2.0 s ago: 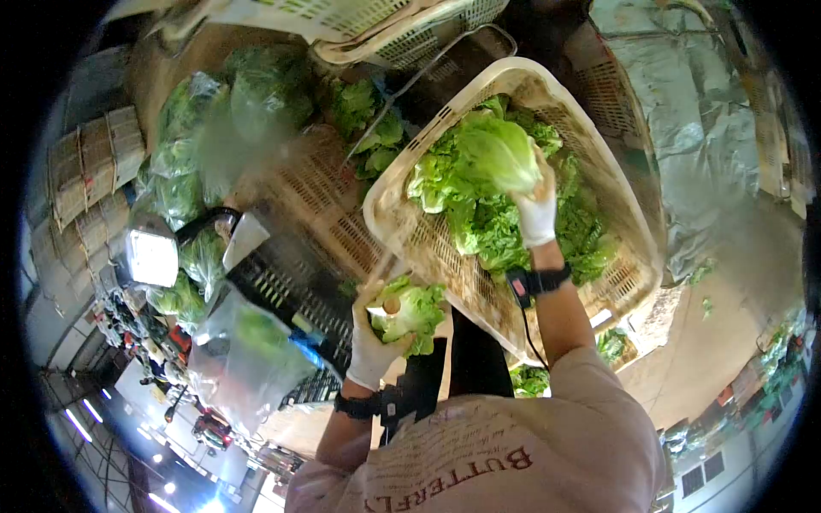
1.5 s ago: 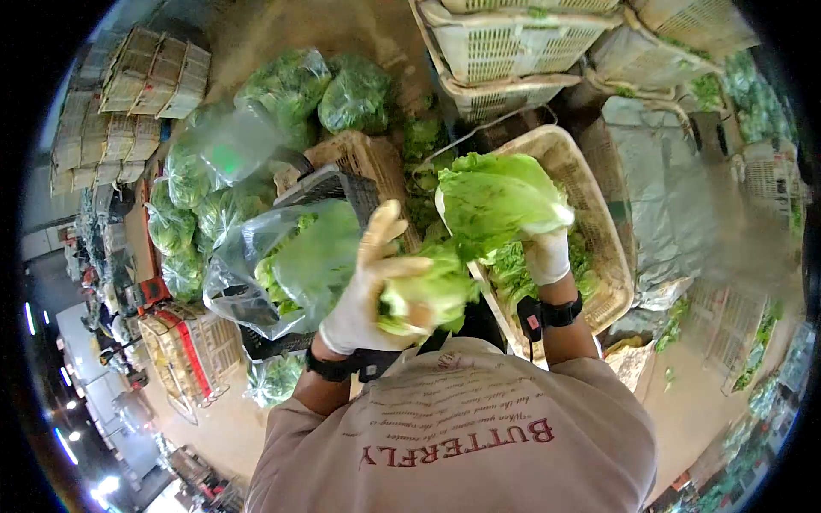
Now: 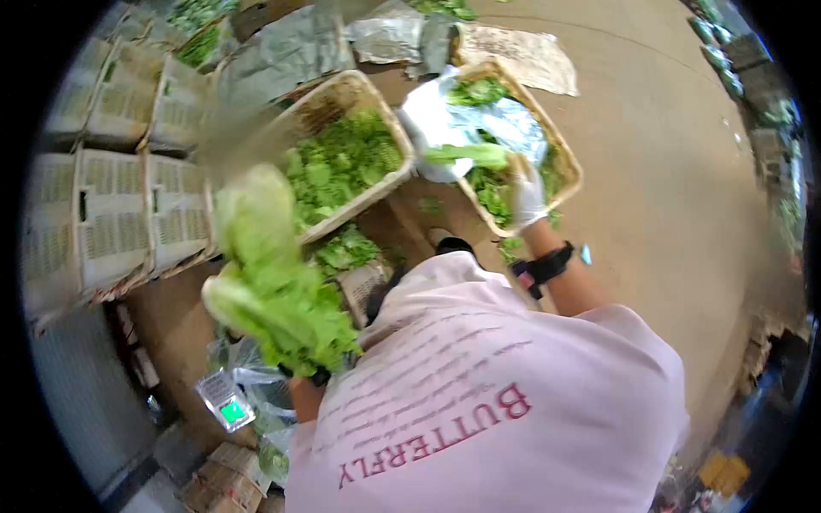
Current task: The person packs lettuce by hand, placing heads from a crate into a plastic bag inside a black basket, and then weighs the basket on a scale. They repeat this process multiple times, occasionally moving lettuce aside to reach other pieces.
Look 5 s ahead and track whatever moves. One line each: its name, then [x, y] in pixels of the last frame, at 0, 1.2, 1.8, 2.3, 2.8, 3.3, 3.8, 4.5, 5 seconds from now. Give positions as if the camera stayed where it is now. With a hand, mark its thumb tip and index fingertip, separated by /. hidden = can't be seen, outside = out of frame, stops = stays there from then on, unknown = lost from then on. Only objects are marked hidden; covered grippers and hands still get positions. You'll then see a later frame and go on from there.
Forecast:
green lettuce head: [280, 321] [378, 232] [400, 202] [296, 313] [313, 406] [318, 375] [320, 417] [320, 417] hidden
green lettuce head: [259, 221] [390, 139] [402, 115] [259, 278] [282, 394] [296, 378] [292, 412] [296, 409] hidden
clear plastic bag: [257, 378] [257, 378] [257, 378] [257, 378] [257, 378] [257, 378] [285, 424] [311, 402] [291, 376]
left hand: [259, 321]/[273, 278] [319, 212]/[347, 184] [323, 186]/[361, 167] [249, 343]/[260, 314] [297, 430]/[295, 417] [290, 394]/[298, 401] [283, 460]/[283, 458] [291, 471]/[291, 471] [268, 455]/[278, 447]
right hand: [506, 162]/[502, 156] [428, 76]/[403, 101] [408, 122]/[398, 118] [269, 283]/[254, 259] [283, 399]/[277, 372] [290, 378]/[279, 367] [304, 413]/[283, 404] [288, 393]/[271, 381] [246, 337]/[241, 334]

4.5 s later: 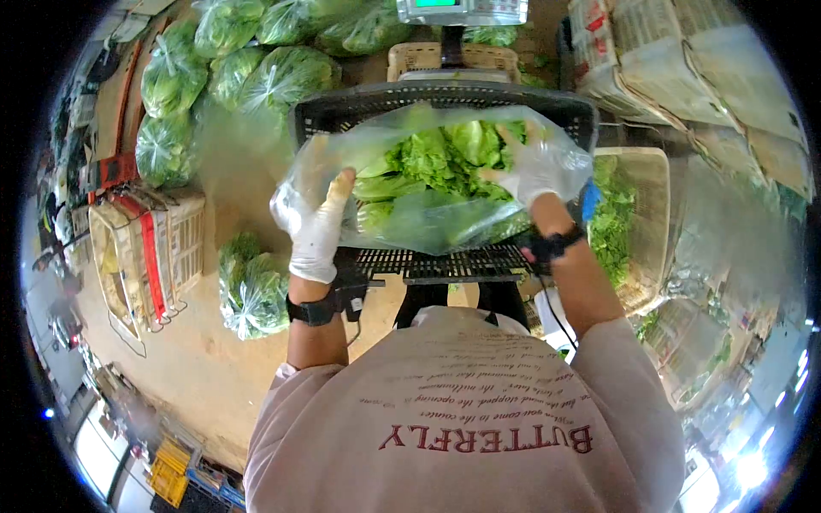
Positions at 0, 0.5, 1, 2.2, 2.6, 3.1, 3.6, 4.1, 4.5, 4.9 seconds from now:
clear plastic bag: [430, 177] [497, 191] [439, 191] [439, 191] [439, 191] [439, 191] [439, 191] [439, 191] [439, 191] [415, 186]
green lettuce head: hidden hidden [607, 180] [620, 220] [646, 216] [711, 259] [586, 344] [660, 321] [657, 315] [551, 267]
green lettuce head: hidden hidden hidden [583, 179] [617, 198] [689, 227] [640, 309] [618, 283] [615, 316] [484, 250]
left hand: [341, 167]/[327, 144] [477, 211]/[481, 238] [692, 213]/[673, 216] [621, 210]/[603, 205] [650, 210]/[630, 200] [723, 251]/[700, 223] [593, 332]/[605, 261] [605, 374]/[628, 292] [583, 373]/[605, 304] [345, 213]/[344, 197]
right hand: [486, 181]/[502, 141] [641, 292]/[643, 274] [599, 198]/[599, 184] [579, 181]/[572, 166] [618, 198]/[614, 181] [694, 233]/[696, 196] [627, 371]/[678, 266] [655, 324]/[637, 263] [654, 323]/[634, 272] [567, 242]/[527, 221]

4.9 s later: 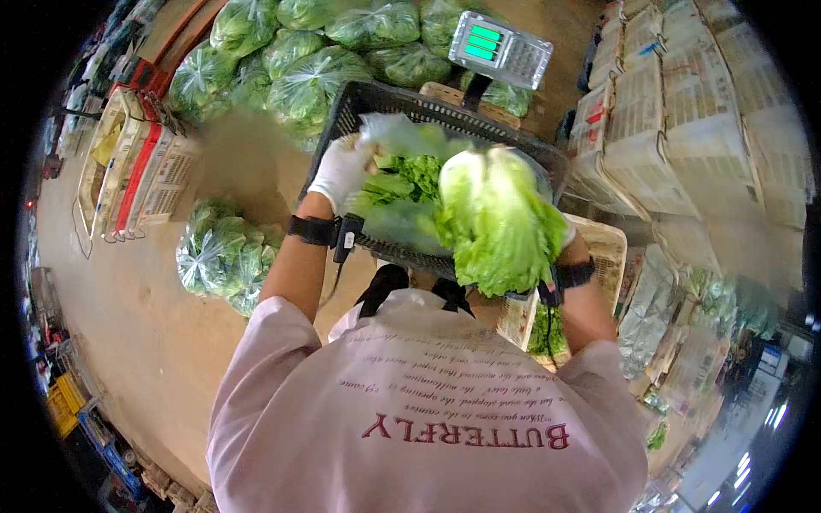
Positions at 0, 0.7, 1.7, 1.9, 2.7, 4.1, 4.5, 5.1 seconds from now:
clear plastic bag: [410, 180] [435, 172] [465, 203] stops
green lettuce head: [513, 224] [377, 181] hidden hidden hidden hidden hidden hidden
green lettuce head: [464, 199] [392, 152] hidden hidden hidden hidden hidden hidden
green lettuce head: hidden hidden hidden hidden hidden hidden [590, 298] [527, 300]
left hand: [369, 146]/[371, 138] [345, 132]/[367, 126] [372, 102]/[364, 99] [517, 175]/[508, 167] [686, 324]/[682, 321] [556, 289]/[555, 286] [564, 302]/[555, 281] [549, 288]/[530, 275]
right hand: [528, 200]/[500, 188] [369, 147]/[367, 138] [517, 302]/[514, 287] [516, 362]/[519, 355] [453, 406]/[456, 405] [546, 298]/[549, 279] [585, 293]/[575, 282] [526, 300]/[527, 281]

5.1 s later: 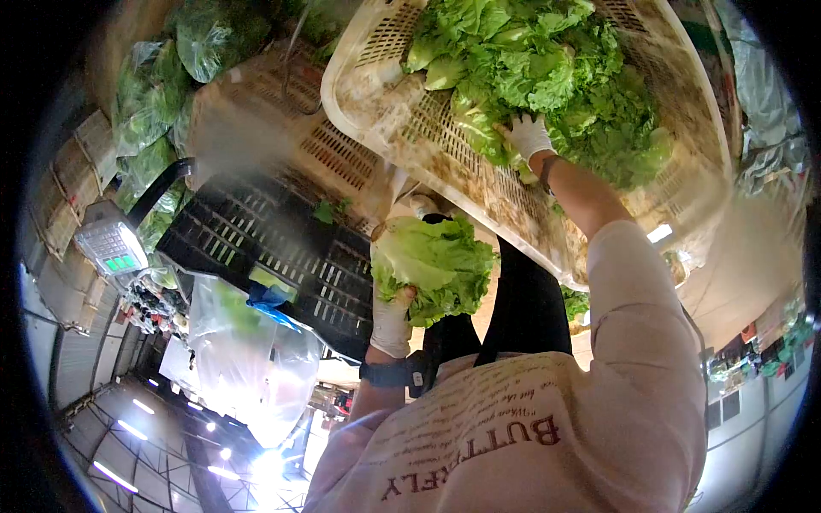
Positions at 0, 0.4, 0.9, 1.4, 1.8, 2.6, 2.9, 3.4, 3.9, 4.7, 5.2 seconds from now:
clear plastic bag: [253, 359] [253, 359] [253, 359] [253, 359] [253, 359] [253, 359] [239, 374] [252, 324] [255, 338] stops
green lettuce head: [432, 267] [447, 291] [407, 427] [270, 439] [265, 428] [232, 418] [236, 380] [265, 345] hidden hidden hidden
green lettuce head: [523, 151] [550, 167] [596, 320] [245, 478] [232, 372] [229, 413] [228, 428] [228, 428] hidden hidden hidden
left hand: [411, 287]/[392, 257] [410, 323]/[413, 277] [359, 456]/[367, 388] [267, 457]/[253, 431] [256, 435]/[249, 412] [238, 423]/[222, 405] [223, 433]/[214, 404] [227, 424]/[216, 413] [238, 512]/outside outside [434, 385]/[447, 358]
right hand: [522, 152]/[496, 122] [552, 162]/[527, 128] [606, 302]/[557, 223] [238, 488]/[212, 453] [257, 384]/[238, 359] [234, 435]/[208, 412] [245, 381]/[220, 383] [280, 363]/[279, 348] [306, 451]/[297, 447] [514, 383]/[524, 371] [585, 231]/[579, 200]

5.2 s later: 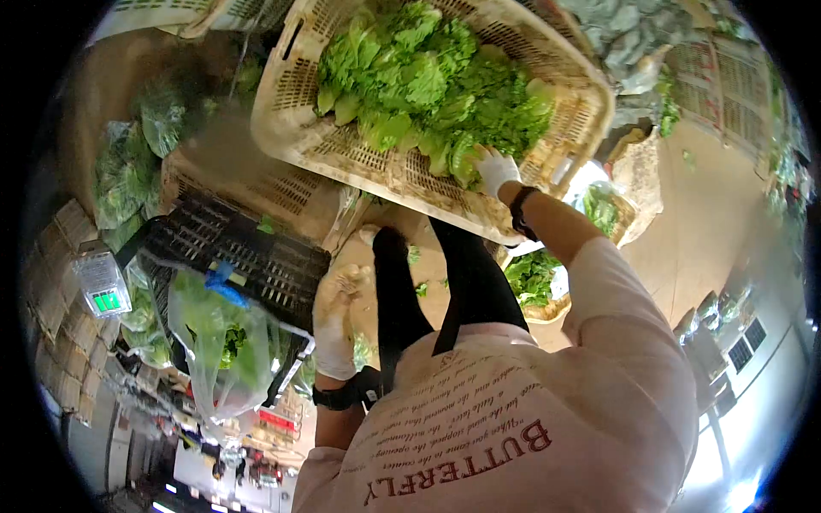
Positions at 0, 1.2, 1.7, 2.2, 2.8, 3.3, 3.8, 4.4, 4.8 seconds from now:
clear plastic bag: [224, 346] [224, 346] [224, 346] [224, 346] [223, 351] [219, 362] [222, 354] stops
green lettuce head: [472, 156] [387, 230] [371, 286] [282, 503] [233, 423] [231, 364] [230, 348] hidden hidden
green lettuce head: hidden [442, 133] [457, 161] [245, 493] [200, 412] [203, 357] [205, 340] hidden hidden
green lettuce head: hidden hidden hidden hidden hidden hidden hidden [559, 174] [547, 94]
left hand: [340, 293]/[351, 273] [379, 231]/[361, 221] [375, 310]/[344, 257] [294, 507]/[260, 497] [235, 429]/[212, 406] [240, 361]/[211, 346] [235, 334]/[205, 325] [175, 452]/[156, 432] [351, 259]/[353, 218]
right hand: [485, 181]/[470, 158] [435, 170]/[422, 158] [453, 164]/[447, 128] outside/[221, 465] [246, 390]/[240, 389] [246, 414]/[234, 406] [215, 463]/[197, 450] [420, 264]/[423, 238] [548, 95]/[558, 99]

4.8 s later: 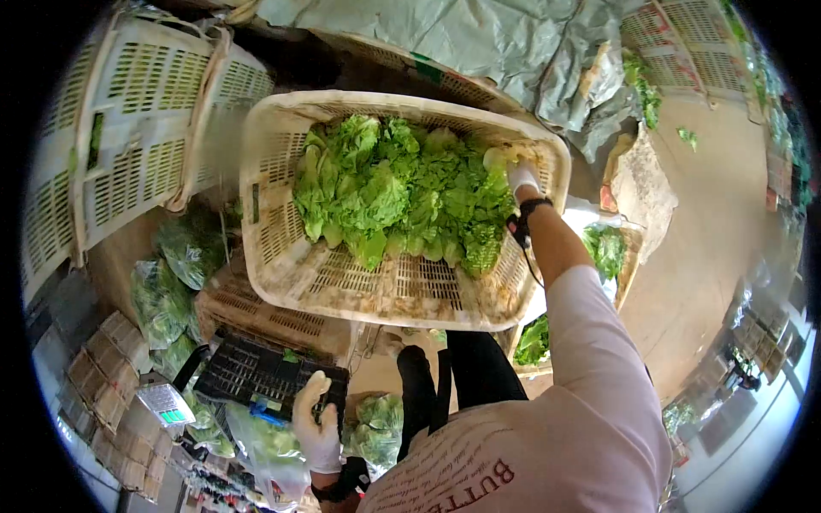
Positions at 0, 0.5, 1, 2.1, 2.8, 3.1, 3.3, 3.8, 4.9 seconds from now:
clear plastic bag: [269, 449] [269, 449] [269, 449] [269, 449] [269, 449] [269, 449] [269, 449] [269, 449] [272, 475]
green lettuce head: [498, 169] [491, 163] [502, 185] [412, 354] [366, 414] outside outside outside [290, 477]
green lettuce head: [482, 246] [482, 246] [482, 246] [482, 246] [482, 266] [445, 332] [437, 359] [398, 510] [334, 507]
left hand: [328, 410]/[321, 384] [369, 363]/[364, 342] [360, 371]/[352, 350] [391, 376]/[382, 339] [333, 390]/[360, 374] [298, 450]/[320, 431] outside/[283, 502] [272, 495]/[254, 481] [300, 453]/[287, 442]
right hand: [504, 164]/[518, 160] [490, 143]/[501, 153] [517, 172]/[524, 174] [418, 287]/[414, 278] [472, 274]/[460, 255] [444, 332]/[432, 298] [409, 390]/[393, 365] outside [287, 510]/[283, 496]

